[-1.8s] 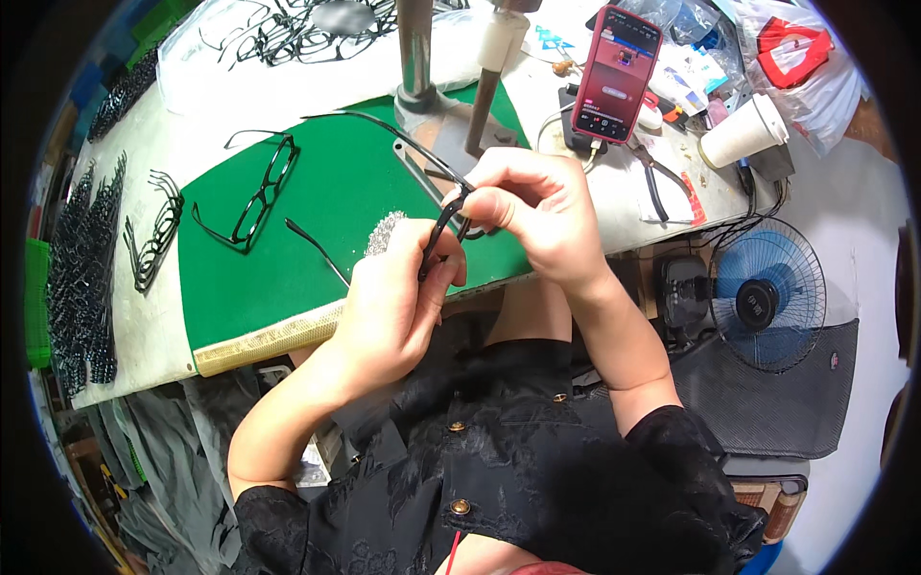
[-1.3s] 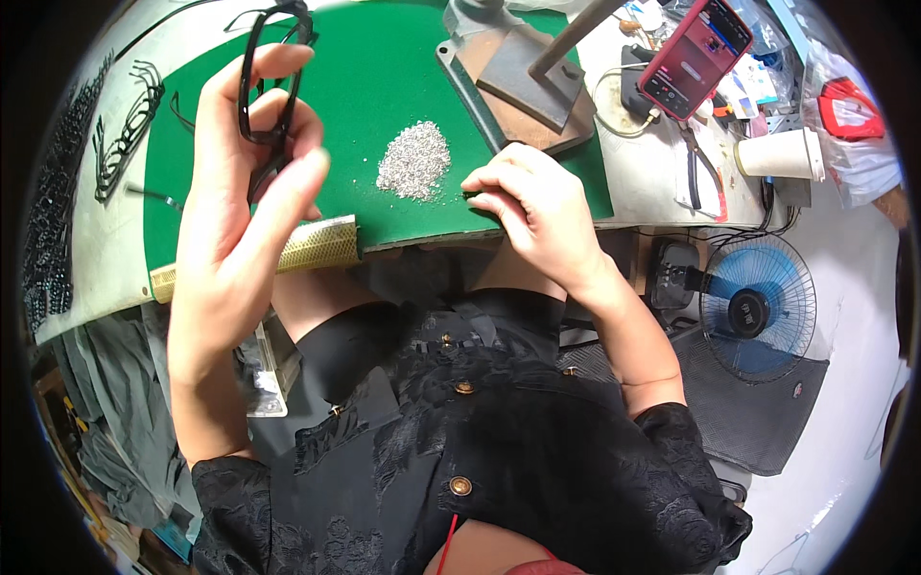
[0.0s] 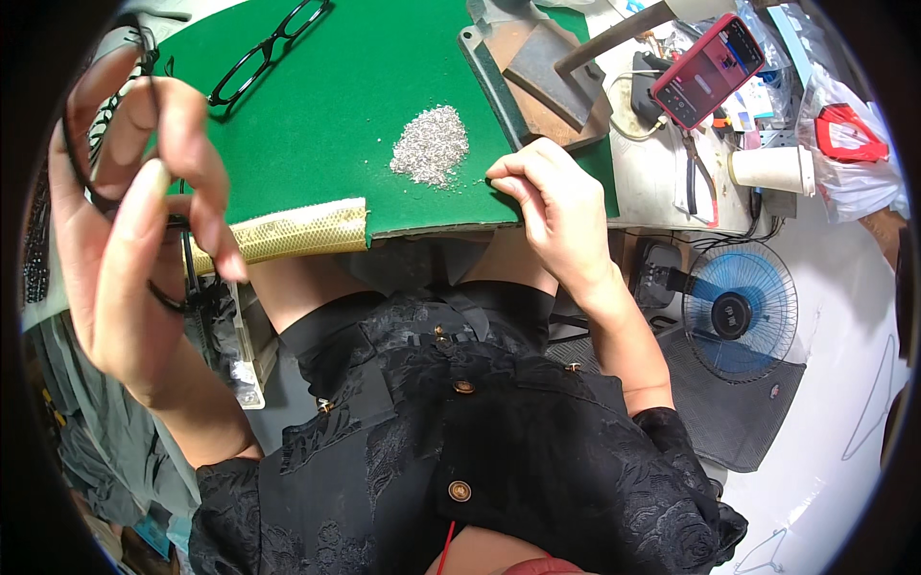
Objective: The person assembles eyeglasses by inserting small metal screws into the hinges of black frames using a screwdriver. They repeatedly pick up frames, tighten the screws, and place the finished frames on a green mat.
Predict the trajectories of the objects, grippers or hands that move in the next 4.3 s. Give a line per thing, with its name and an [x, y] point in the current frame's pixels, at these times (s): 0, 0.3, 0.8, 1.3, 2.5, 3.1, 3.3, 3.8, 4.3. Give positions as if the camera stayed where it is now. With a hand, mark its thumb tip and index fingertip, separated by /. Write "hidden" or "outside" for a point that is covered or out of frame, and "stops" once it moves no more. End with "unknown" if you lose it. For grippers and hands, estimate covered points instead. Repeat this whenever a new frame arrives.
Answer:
black eyeglass frame: [122, 208] [217, 177] [224, 182] [234, 181] [601, 267] [598, 273] [600, 273] [598, 265] [596, 260]
left hand: [152, 169]/[168, 49] [234, 148]/[242, 34] [249, 160]/[252, 49] [259, 160]/[261, 48] [594, 324]/[611, 231] [592, 333]/[610, 254] [606, 339]/[622, 260] [594, 327]/[615, 249] [640, 296]/[639, 231]
right hand: [501, 181]/[506, 174] [505, 181]/[506, 171] [502, 189]/[503, 179] [496, 187]/[501, 179] [657, 176]/[659, 173] [660, 198]/[652, 186] [661, 210]/[654, 190] [642, 198]/[651, 185] [660, 164]/[669, 151]

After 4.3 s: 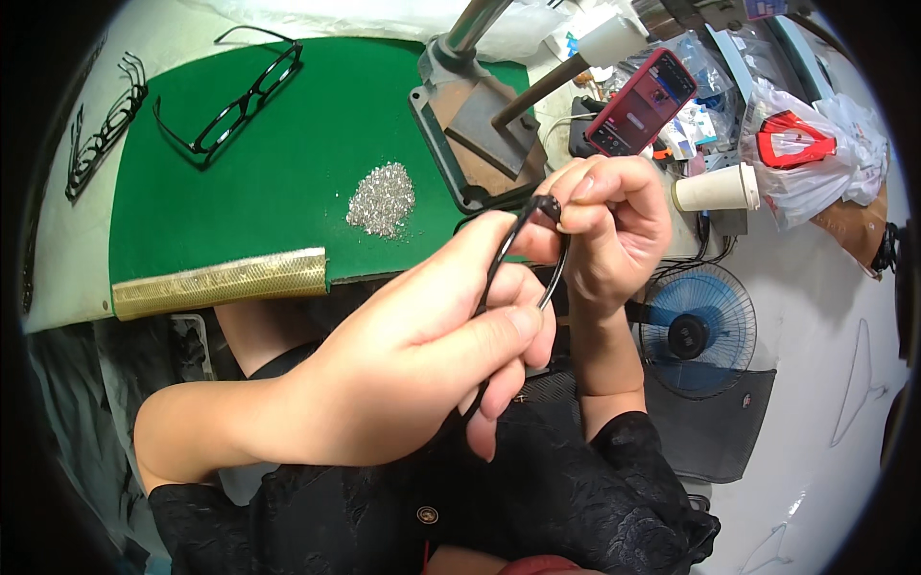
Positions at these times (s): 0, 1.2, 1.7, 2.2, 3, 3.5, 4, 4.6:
black eyeglass frame: [515, 287] [631, 120] [642, 145] [619, 85] [524, 107] [56, 221] [118, 105] hidden
black eyeglass frame: [247, 99] [247, 99] [247, 99] [247, 99] [247, 99] [247, 99] [247, 99] [175, 124]
left hand: [546, 311]/[553, 259] [653, 67]/[656, 78] [652, 82]/[651, 70] [649, 91]/[633, 83] [515, 146]/[524, 126] [42, 216]/[48, 189] [146, 116]/[122, 85] [152, 63]/[153, 36]
right hand: [570, 198]/[580, 186] [674, 159]/[644, 156] unknown

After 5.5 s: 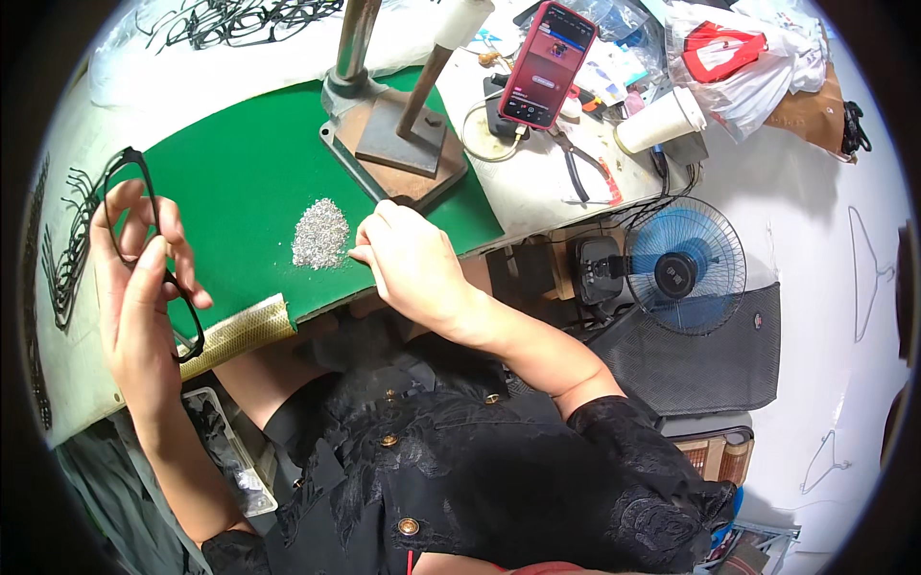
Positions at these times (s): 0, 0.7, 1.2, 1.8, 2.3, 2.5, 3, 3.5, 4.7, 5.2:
black eyeglass frame: [151, 259] [383, 308] [397, 298] [394, 294] [385, 308] [382, 306] [391, 292] stops
left hand: [153, 236]/[151, 180] [401, 337]/[406, 258] [402, 338]/[407, 264] [400, 338]/[396, 262] [386, 347]/[406, 274] [384, 340]/[406, 270] [395, 335]/[403, 252] [402, 335]/[409, 252] stops
right hand: [358, 251]/[369, 243] [417, 217]/[422, 210] [398, 227]/[418, 212] [400, 222]/[415, 214] [408, 231]/[424, 219] [400, 237]/[423, 220] [406, 216]/[419, 207] [415, 210]/[420, 206] [424, 211]/[424, 201] [428, 206]/[429, 198]

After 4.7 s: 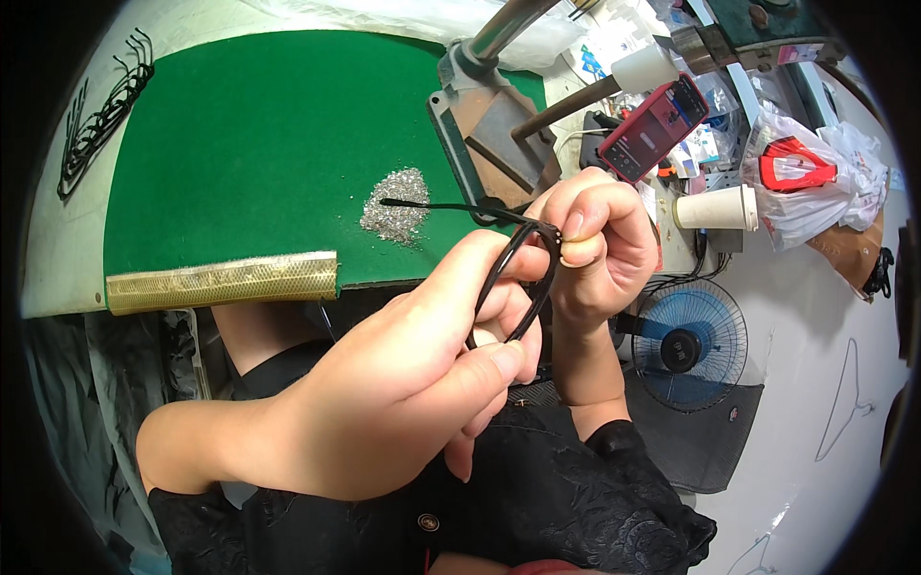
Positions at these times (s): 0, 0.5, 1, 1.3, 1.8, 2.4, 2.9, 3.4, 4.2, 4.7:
black eyeglass frame: [507, 305] [510, 304] [513, 304] [515, 303] [500, 288] [409, 256] [485, 255] [486, 266] [479, 261] [344, 232]
left hand: [521, 355]/[538, 271] [525, 354]/[539, 269] [533, 356]/[544, 271] [540, 350]/[546, 270] [523, 329]/[523, 232] [459, 239]/[444, 149] [539, 275]/[526, 187] [536, 278]/[530, 195] [522, 276]/[520, 188] [400, 200]/[414, 120]
right hand: [579, 238]/[563, 224] [582, 235]/[569, 222] [587, 238]/[571, 222] [587, 235]/[574, 226] [550, 202]/[537, 205] [414, 229]/[429, 219] [567, 271]/[557, 157] [554, 306]/[547, 152] [596, 225]/[535, 156] [437, 235]/[444, 230]

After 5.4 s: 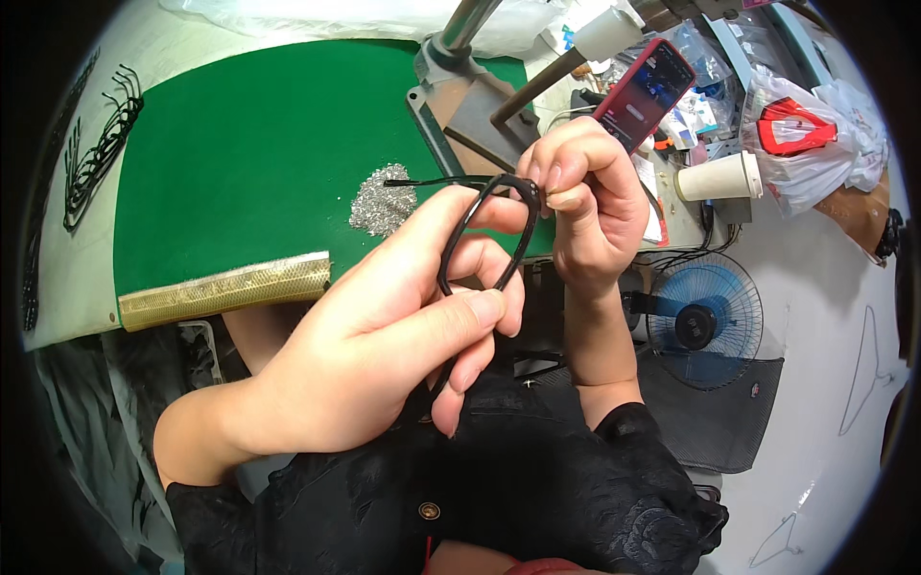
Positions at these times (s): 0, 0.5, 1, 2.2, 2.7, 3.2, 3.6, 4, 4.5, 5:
black eyeglass frame: [475, 273] [482, 269] [576, 87] [629, 115] [618, 77] [583, 83] [495, 149] [340, 189] [258, 171] [293, 169]
left hand: [507, 296]/[517, 217] [512, 289]/[523, 223] [616, 45]/[587, 25] [654, 71]/[642, 62] [644, 82]/[623, 74] [623, 50]/[606, 39] [502, 190]/[504, 165] [367, 182]/[375, 135] [273, 162]/[279, 79] [317, 160]/[323, 91]
right hand: [556, 186]/[551, 179] [551, 182]/[548, 173] [587, 167]/[587, 160] unknown

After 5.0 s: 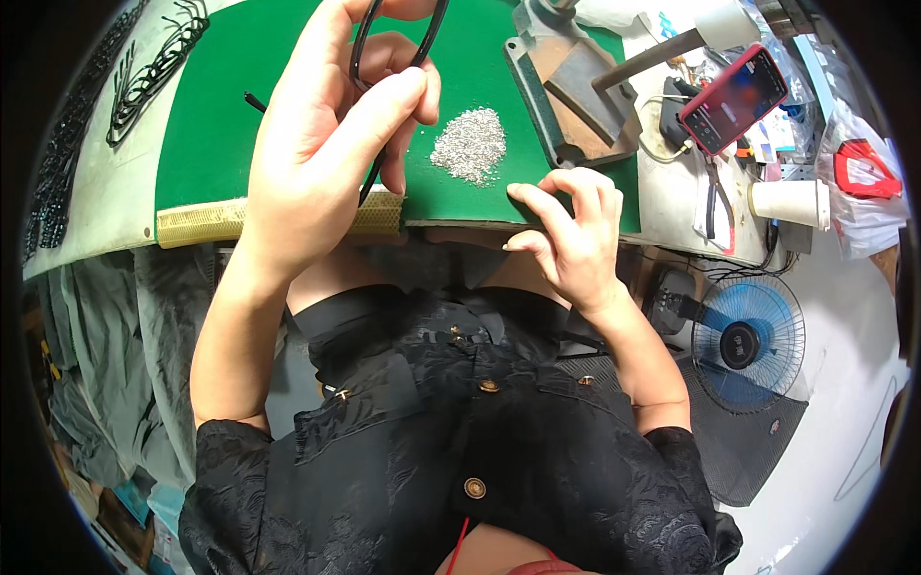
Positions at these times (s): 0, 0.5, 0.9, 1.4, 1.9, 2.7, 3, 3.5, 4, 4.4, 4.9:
black eyeglass frame: [386, 79] [424, 68] [416, 71] [432, 63] [456, 47] [521, 46] [536, 49] [591, 58] [626, 91] [617, 91] [613, 88]
left hand: [418, 71]/[430, 6] [456, 67]/outside [446, 71]/[467, 3] [447, 94]/[448, 16] [468, 80]/[463, 3] outside outside outside outside/[636, 15] outside/[615, 18] outside/[612, 11]
right hand: [507, 239]/[523, 190] [524, 188]/[531, 179] [522, 220]/[530, 183] [519, 184]/[526, 176] [519, 191]/[533, 187] [502, 189]/[517, 182] [503, 186]/[519, 181] [666, 164]/[650, 182] [641, 222]/[646, 212] [636, 226]/[637, 214] [652, 218]/[642, 217]

